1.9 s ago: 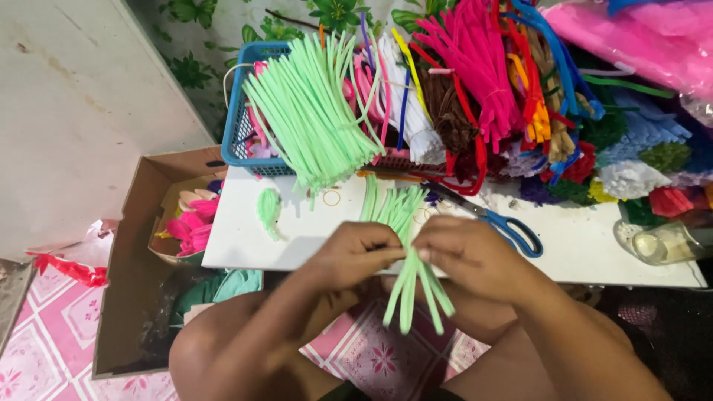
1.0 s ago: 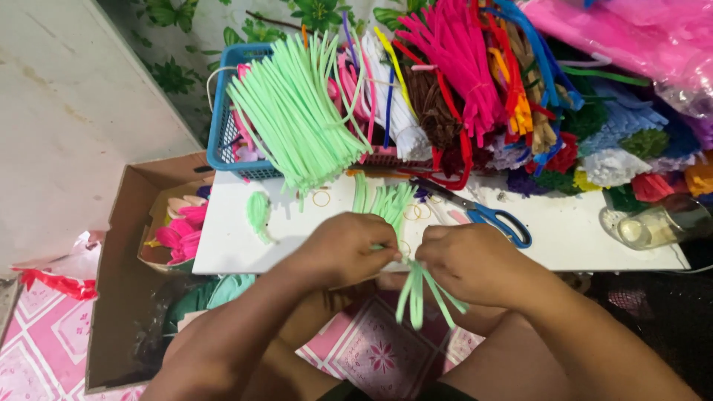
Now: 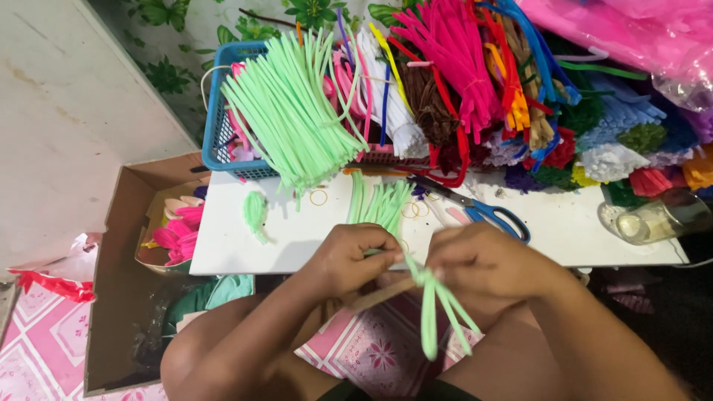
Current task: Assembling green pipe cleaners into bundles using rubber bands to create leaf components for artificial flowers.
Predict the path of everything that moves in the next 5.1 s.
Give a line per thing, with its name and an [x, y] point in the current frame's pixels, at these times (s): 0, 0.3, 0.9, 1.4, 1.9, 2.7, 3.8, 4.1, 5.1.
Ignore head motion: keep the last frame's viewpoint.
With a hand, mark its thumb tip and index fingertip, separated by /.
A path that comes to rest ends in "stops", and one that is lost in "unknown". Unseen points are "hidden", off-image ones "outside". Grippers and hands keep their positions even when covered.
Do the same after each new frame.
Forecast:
green pipe cleaner leaf bundle: [435, 301] [432, 275] [431, 275] [430, 268] [427, 260] [410, 253] [386, 225] [390, 227] [390, 229]
thin wooden skewer: [373, 297] hidden hidden hidden hidden hidden [336, 207] [328, 214] [342, 215]
left hand: [394, 260]/[394, 261] [405, 276]/[404, 276] [407, 272]/[401, 273] [404, 259]/[404, 260] [403, 253]/[399, 256] [389, 226]/[386, 242] [365, 223]/[370, 216] [371, 228]/[372, 224] [395, 235]/[400, 222]
right hand: [436, 274]/[430, 283] [440, 255]/[445, 255] [441, 255]/[441, 254] [440, 251]/[440, 247] [439, 246]/[439, 243] [424, 231]/[420, 240] [424, 246]/[421, 231] [428, 244]/[424, 236] [414, 237]/[409, 232]

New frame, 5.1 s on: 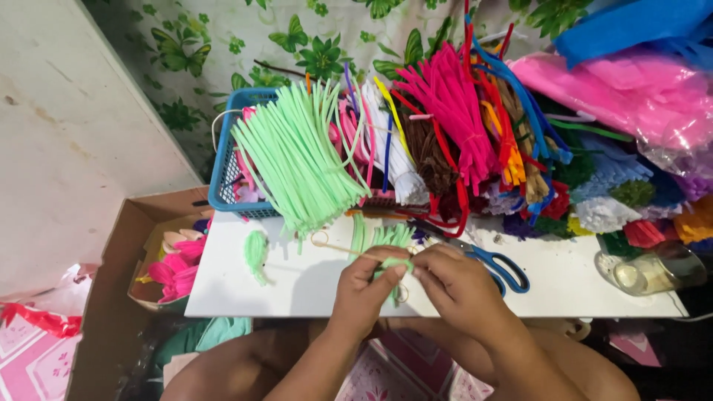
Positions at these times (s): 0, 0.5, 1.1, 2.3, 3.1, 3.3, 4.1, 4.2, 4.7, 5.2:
green pipe cleaner leaf bundle: [396, 266] [367, 265] [326, 255] [387, 292] [386, 283] [397, 281] [463, 241] [445, 256] [409, 273] [403, 263]
thin wooden skewer: [348, 251] [413, 264] [459, 268] hidden hidden hidden hidden hidden hidden hidden
left hand: [400, 272]/[405, 259] [362, 250]/[363, 246] [317, 240]/[318, 235] [376, 285]/[378, 281] [390, 280]/[393, 267] [380, 282]/[386, 268] [317, 258]/[318, 261] [378, 272]/[368, 256] [410, 276]/[402, 278] [393, 270]/[381, 279]
right hand: [420, 275]/[414, 270] [437, 275]/[436, 270] [475, 265]/[471, 260] [408, 281]/[391, 262] [408, 294]/[402, 252] [418, 284]/[408, 275] [492, 234]/[486, 228] [460, 251]/[455, 249] [416, 264]/[418, 266] [421, 278]/[426, 289]

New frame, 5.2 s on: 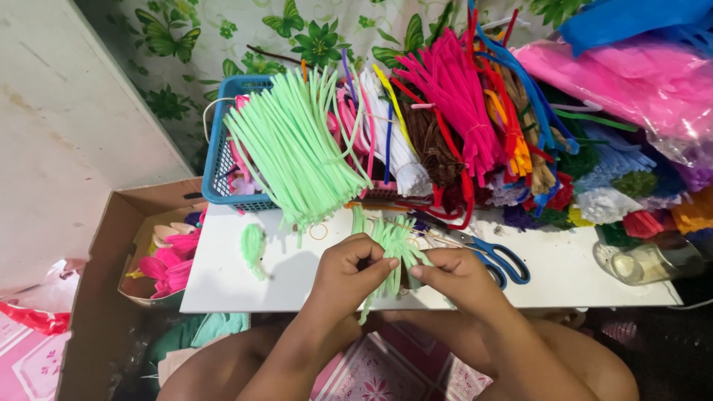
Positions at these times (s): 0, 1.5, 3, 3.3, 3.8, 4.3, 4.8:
green pipe cleaner leaf bundle: [401, 258] [447, 242] [426, 203] [426, 219] [408, 226] [401, 230] [396, 229]
left hand: [392, 265]/[379, 275] [434, 247]/[429, 235] [455, 222]/[473, 233] [408, 216]/[420, 203] [389, 226]/[408, 213] [388, 226]/[398, 216] [398, 240]/[401, 231]
right hand: [419, 273]/[424, 284] [437, 260]/[457, 280] [411, 255]/[397, 231] [408, 260]/[405, 283] [393, 268]/[393, 294] [388, 270]/[390, 293] [385, 271]/[386, 298]

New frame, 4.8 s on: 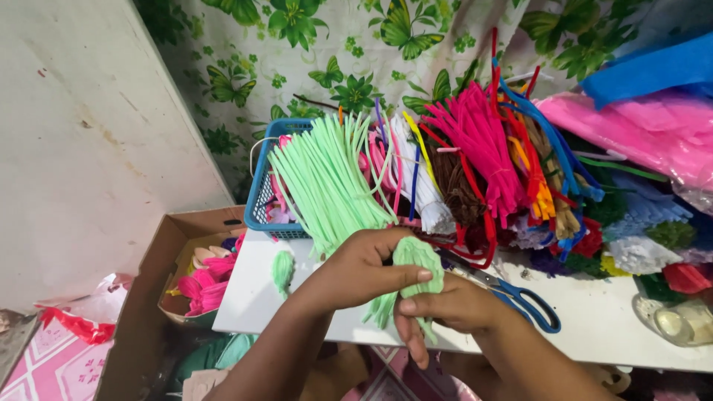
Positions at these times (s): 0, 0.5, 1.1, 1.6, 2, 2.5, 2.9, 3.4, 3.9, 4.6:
green pipe cleaner leaf bundle: [418, 267] [412, 263] [409, 277] [413, 284] [398, 322] [395, 328] [392, 325] [391, 324] [393, 314] [409, 324]
left hand: [419, 277]/[423, 268] [425, 274]/[444, 269] [390, 290]/[389, 289] [411, 301]/[399, 305] [413, 324]/[425, 335] [413, 327]/[426, 346] [411, 309]/[406, 321] [409, 310]/[408, 315] [412, 298]/[414, 300] [419, 324]/[402, 328]
right hand: [407, 307]/[407, 334] [401, 298]/[397, 324] [418, 291]/[430, 294] [432, 289]/[429, 279] [434, 314]/[405, 286] [430, 311]/[409, 288] [431, 311]/[416, 293] [416, 301]/[418, 300] [435, 288]/[429, 289] [408, 293]/[420, 289]

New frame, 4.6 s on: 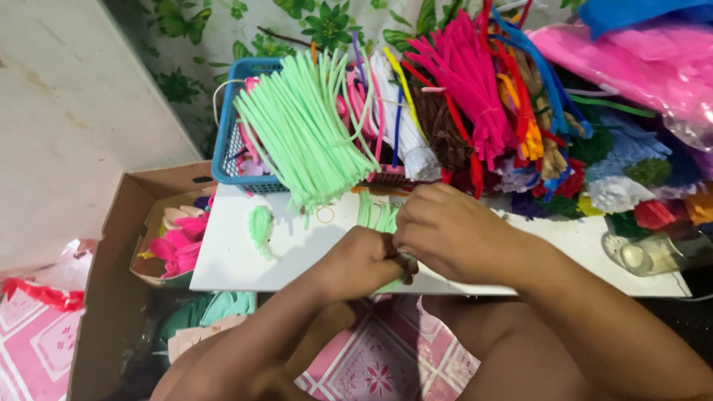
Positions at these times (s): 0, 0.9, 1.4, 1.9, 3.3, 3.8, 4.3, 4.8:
green pipe cleaner leaf bundle: [396, 276] [403, 249] [395, 230] [391, 206] [386, 192] [399, 234] [405, 255] [401, 238]
left hand: [405, 275]/[387, 281] [398, 266]/[393, 272] [390, 240]/[381, 248] [386, 211]/[375, 237] [382, 212]/[381, 211] [416, 230]/[409, 237] [421, 250]/[419, 252] [405, 235]/[400, 245]
right hand: [395, 246]/[407, 242] [404, 240]/[415, 237] [399, 221]/[407, 221] [400, 212]/[402, 211] [400, 229]/[408, 220] [409, 212]/[409, 210] [424, 227]/[412, 220] [420, 221]/[413, 215]

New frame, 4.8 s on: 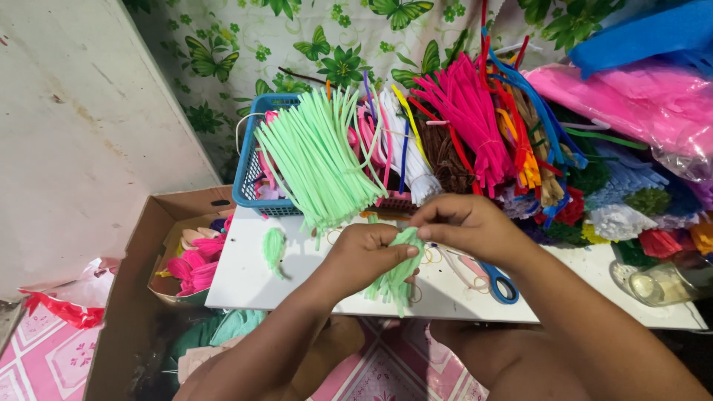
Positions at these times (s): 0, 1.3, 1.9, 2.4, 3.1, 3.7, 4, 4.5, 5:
green pipe cleaner leaf bundle: [404, 254] [411, 229] [339, 223] [368, 256] [378, 241] [374, 238] [378, 239] [375, 231] [298, 237]
left hand: [409, 251]/[403, 261] [397, 242]/[398, 244] [329, 240]/[328, 246] [349, 271]/[346, 273] [375, 247]/[370, 243] [367, 243]/[365, 243] [354, 245]/[356, 238] [369, 245]/[363, 247] [290, 242]/[286, 241]
right hand: [423, 237]/[416, 232] [417, 229]/[413, 226] [431, 227]/[419, 221] [388, 249]/[380, 229] [392, 251]/[394, 252] [386, 251]/[392, 250] [391, 237]/[393, 239] [380, 251]/[386, 253] [386, 215]/[380, 209]

